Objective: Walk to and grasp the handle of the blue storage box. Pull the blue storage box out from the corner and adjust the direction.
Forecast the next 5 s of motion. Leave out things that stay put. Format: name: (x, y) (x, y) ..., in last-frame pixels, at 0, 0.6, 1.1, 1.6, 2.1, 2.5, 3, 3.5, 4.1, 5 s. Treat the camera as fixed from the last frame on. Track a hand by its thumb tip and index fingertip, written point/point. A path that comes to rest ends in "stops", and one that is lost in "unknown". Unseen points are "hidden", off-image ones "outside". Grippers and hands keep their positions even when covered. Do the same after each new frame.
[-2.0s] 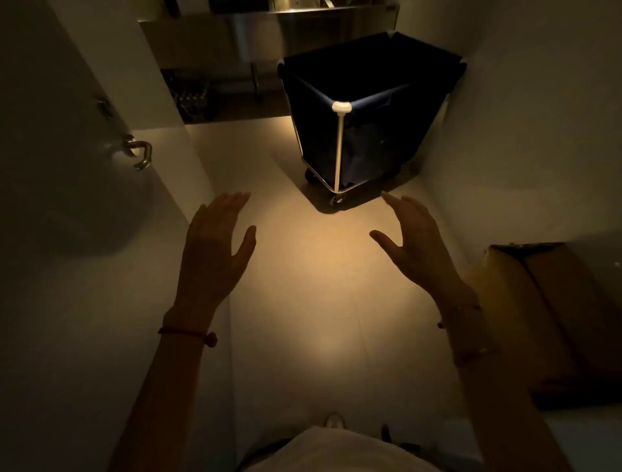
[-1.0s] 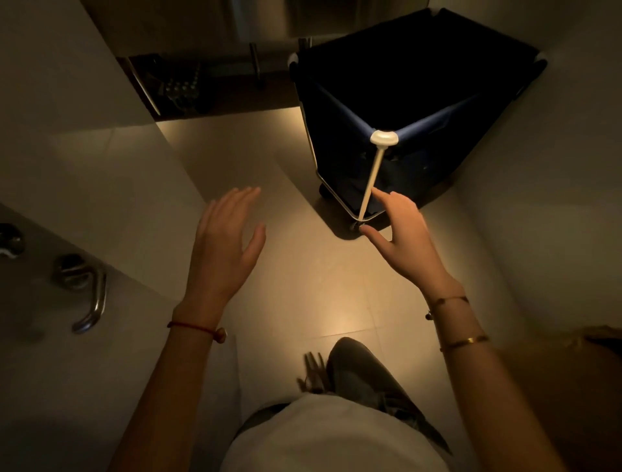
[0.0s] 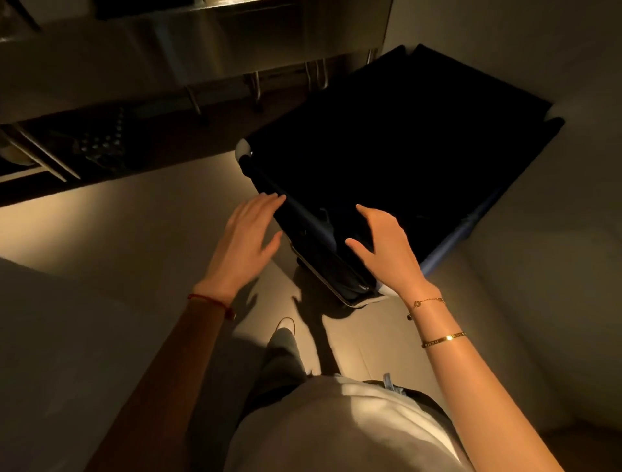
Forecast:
blue fabric storage cart: (394, 165) (396, 173) (394, 180) (366, 174) (321, 178) (297, 201) (300, 250) (316, 293) (348, 351) (376, 465)
left hand: (279, 232)/(281, 195) (285, 205)/(300, 181) (284, 207)/(289, 196) (279, 234)/(280, 220) (281, 287)/(280, 271) (308, 355)/(301, 336) outside/(357, 458) outside outside outside
right hand: (348, 239)/(362, 204) (310, 235)/(332, 222) (315, 237)/(327, 233) (319, 257)/(329, 249) (334, 293)/(346, 281) (357, 341)/(371, 321) (418, 444)/(428, 409) outside outside outside

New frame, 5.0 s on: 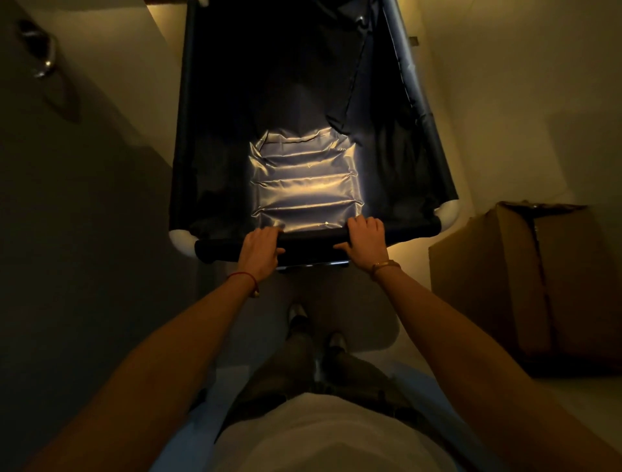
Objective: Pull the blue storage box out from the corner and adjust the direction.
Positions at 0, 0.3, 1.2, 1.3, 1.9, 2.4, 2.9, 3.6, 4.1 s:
blue fabric storage cart: (306, 125) (308, 133) (308, 77) (306, 68) (295, 6) outside outside outside outside
left hand: (280, 251)/(280, 231) (284, 260)/(274, 244) (276, 192)/(268, 179) (276, 182)/(268, 170) (281, 122)/(274, 113) (278, 80)/(274, 72) (265, 36)/(265, 29) outside outside
right hand: (334, 244)/(350, 228) (338, 255)/(349, 236) (328, 188)/(338, 176) (327, 178)/(336, 165) (321, 113)/(332, 106) (317, 69)/(328, 62) (305, 28)/(318, 25) outside outside

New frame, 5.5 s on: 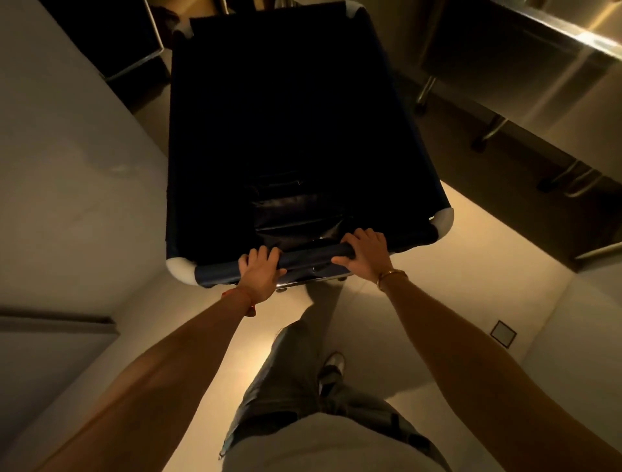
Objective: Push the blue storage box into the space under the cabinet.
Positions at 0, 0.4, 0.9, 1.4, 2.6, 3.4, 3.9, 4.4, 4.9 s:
blue fabric storage cart: (294, 144) (282, 123) (260, 83) (233, 51) outside outside outside outside outside
left hand: (281, 267)/(276, 252) (286, 239)/(279, 226) (278, 193)/(270, 183) (266, 153)/(254, 147) (229, 92)/(217, 87) (187, 57)/(177, 54) (168, 42)/(159, 39) (163, 40)/(152, 36) (162, 39)/(152, 36)
right hand: (333, 258)/(345, 243) (334, 224)/(344, 212) (320, 172)/(328, 162) (301, 131)/(306, 121) (257, 64)/(259, 59) (215, 35)/(217, 30) (194, 21)/(197, 16) (187, 15)/(192, 11) (186, 13)/(190, 11)

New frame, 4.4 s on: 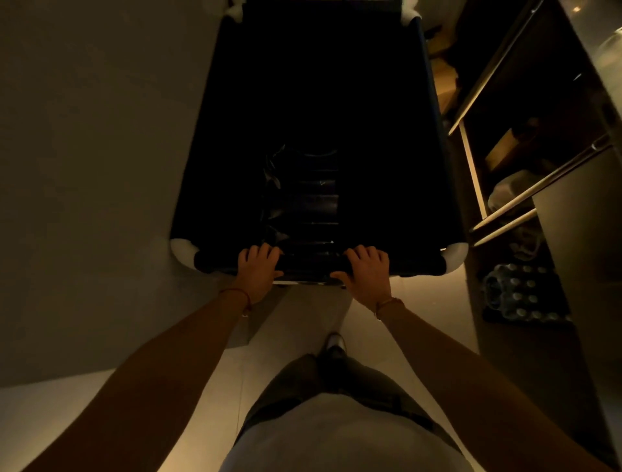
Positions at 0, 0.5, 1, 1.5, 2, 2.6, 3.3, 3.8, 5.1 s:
blue fabric storage cart: (321, 141) (320, 142) (317, 150) (315, 150) (314, 150) (316, 152) (313, 150) (311, 151) (319, 178)
left hand: (280, 271)/(276, 251) (279, 270)/(276, 252) (279, 270)/(276, 252) (280, 270)/(276, 252) (280, 270)/(275, 251) (280, 269)/(275, 252) (280, 270)/(275, 253) (280, 270)/(275, 252) (279, 289)/(281, 261)
right hand: (333, 271)/(349, 256) (333, 270)/(348, 254) (336, 269)/(344, 254) (336, 270)/(346, 252) (336, 270)/(346, 252) (336, 271)/(346, 252) (336, 271)/(347, 253) (336, 271)/(347, 253) (372, 287)/(384, 255)

